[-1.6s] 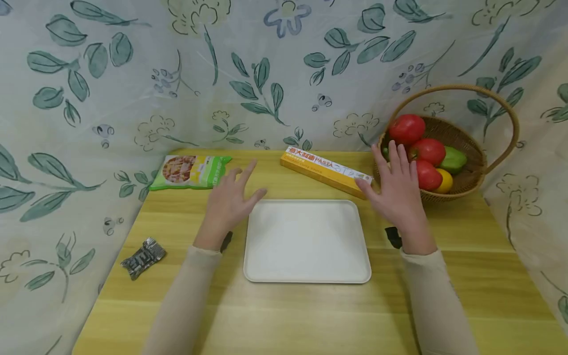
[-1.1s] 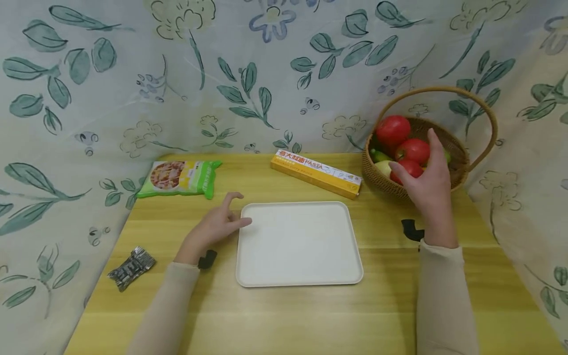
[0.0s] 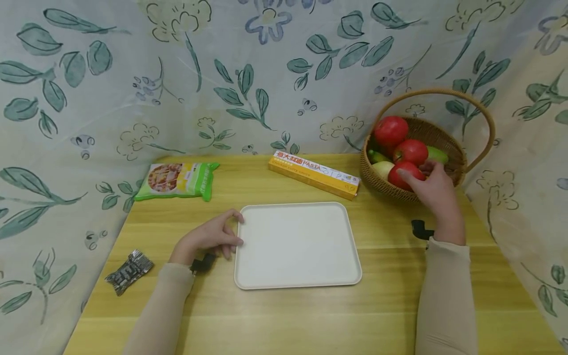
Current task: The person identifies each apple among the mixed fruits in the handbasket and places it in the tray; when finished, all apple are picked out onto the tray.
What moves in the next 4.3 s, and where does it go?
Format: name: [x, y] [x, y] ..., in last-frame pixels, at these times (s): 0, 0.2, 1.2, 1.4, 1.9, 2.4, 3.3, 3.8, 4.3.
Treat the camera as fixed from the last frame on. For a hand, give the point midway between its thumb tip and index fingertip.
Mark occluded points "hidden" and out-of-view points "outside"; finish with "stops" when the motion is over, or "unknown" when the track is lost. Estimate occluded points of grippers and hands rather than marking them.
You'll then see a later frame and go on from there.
small red apple: [406, 175] [405, 175] [406, 173] [408, 171] [409, 169] [404, 163] [321, 183] [269, 207] [258, 218]
right hand: [421, 164] [420, 165] [417, 166] [417, 164] [417, 161] [407, 157] [321, 182] [268, 206] [257, 218]

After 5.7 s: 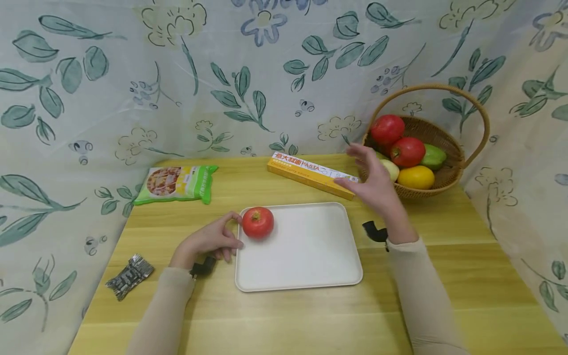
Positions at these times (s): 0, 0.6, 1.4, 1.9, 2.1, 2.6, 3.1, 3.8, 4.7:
right hand: [346, 164] [430, 129] [423, 128] [421, 127] [417, 131] [412, 136] [410, 142] [416, 136] [407, 140]

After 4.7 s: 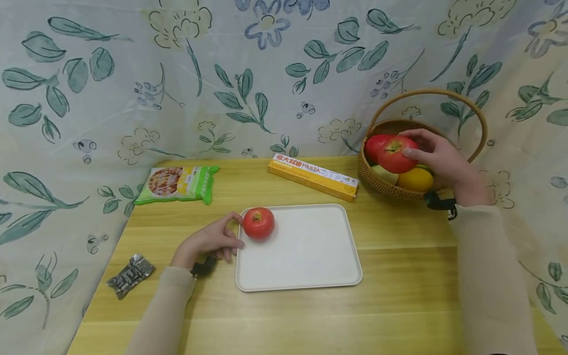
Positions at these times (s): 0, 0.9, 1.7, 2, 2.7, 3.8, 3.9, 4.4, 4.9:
red apple with stem: [398, 155] [339, 201] [328, 214] stops
right hand: [406, 142] [347, 193] [336, 209] [334, 211] [365, 180] [397, 127] [395, 129] [389, 136] [387, 139]

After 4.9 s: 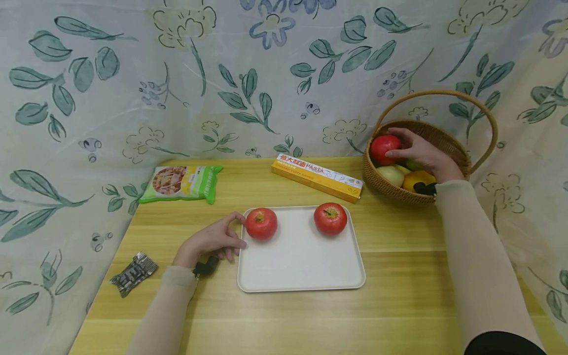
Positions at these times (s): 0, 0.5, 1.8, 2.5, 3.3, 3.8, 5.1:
large red apple: [385, 150] [385, 150] [394, 141] [370, 161] [303, 223] [279, 249] [265, 271]
right hand: [393, 140] [391, 142] [401, 130] [375, 157] [304, 219] [276, 249] [265, 267]

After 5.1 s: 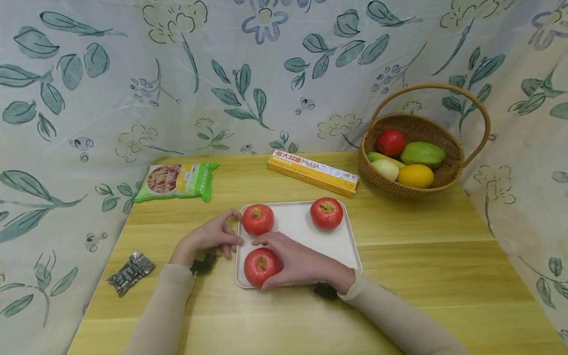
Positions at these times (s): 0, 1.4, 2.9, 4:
deep red apple: [390, 143] [390, 143] [391, 142] [398, 132]
right hand: [262, 263] [407, 117] [398, 134] [406, 122]

